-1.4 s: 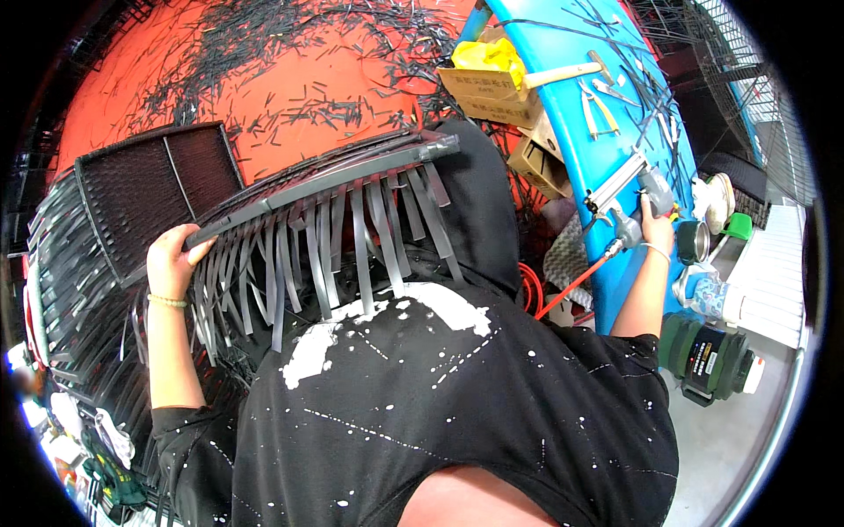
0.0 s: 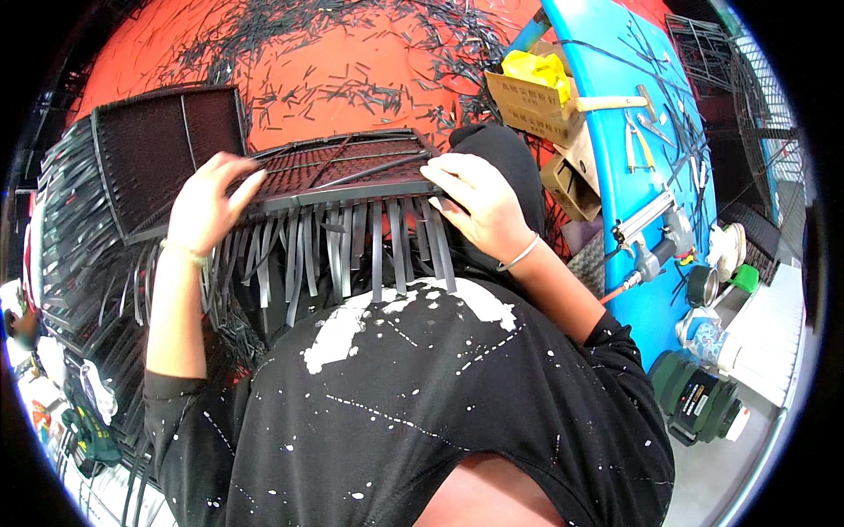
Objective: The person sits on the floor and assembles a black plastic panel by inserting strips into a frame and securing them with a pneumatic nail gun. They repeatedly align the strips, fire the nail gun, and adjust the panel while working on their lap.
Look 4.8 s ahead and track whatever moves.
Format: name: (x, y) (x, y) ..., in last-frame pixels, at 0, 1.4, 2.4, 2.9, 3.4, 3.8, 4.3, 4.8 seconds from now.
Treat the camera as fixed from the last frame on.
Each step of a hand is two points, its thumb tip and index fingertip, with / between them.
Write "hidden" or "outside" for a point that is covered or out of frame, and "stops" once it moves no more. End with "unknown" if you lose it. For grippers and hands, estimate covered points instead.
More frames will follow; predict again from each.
black woven panel with loose strips: (336, 187) (286, 203) (359, 203) (356, 199) (352, 195) (347, 203) (288, 205) (300, 199)
left hand: (262, 180)/(256, 170) (440, 181)/(400, 178) (426, 159)/(442, 146) (425, 148)/(431, 137) (424, 159)/(428, 157) (426, 162)/(426, 163) (422, 164)/(425, 160) (421, 217)/(422, 204)
right hand: (440, 202)/(430, 172) (454, 179)/(460, 211) (435, 122)/(431, 129) (429, 240)/(424, 223) (426, 240)/(420, 229) (434, 217)/(437, 198) (440, 205)/(447, 207) (435, 220)/(439, 215)

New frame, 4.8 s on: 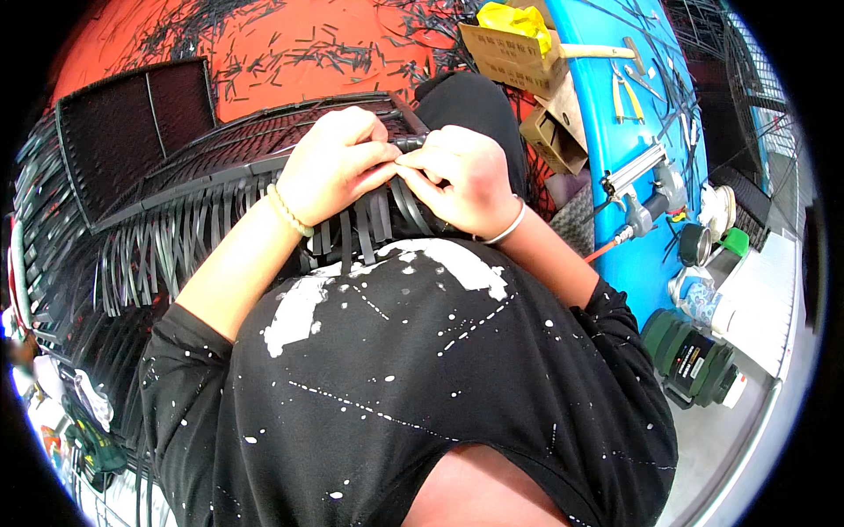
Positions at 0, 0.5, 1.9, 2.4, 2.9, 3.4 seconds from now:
black woven panel with loose strips: (257, 165) (263, 159) (328, 88) (346, 52) (335, 54) (334, 59)
left hand: (391, 171)/(391, 156) (384, 175)/(392, 160) (389, 34)/(387, 30) outside (396, 5)/(391, 8) (394, 6)/(392, 7)
right hand: (406, 173)/(411, 167) (407, 162)/(398, 136) (393, 66)/(411, 17) (594, 103)/(597, 93) (402, 33)/(439, 8) (392, 34)/(439, 10)

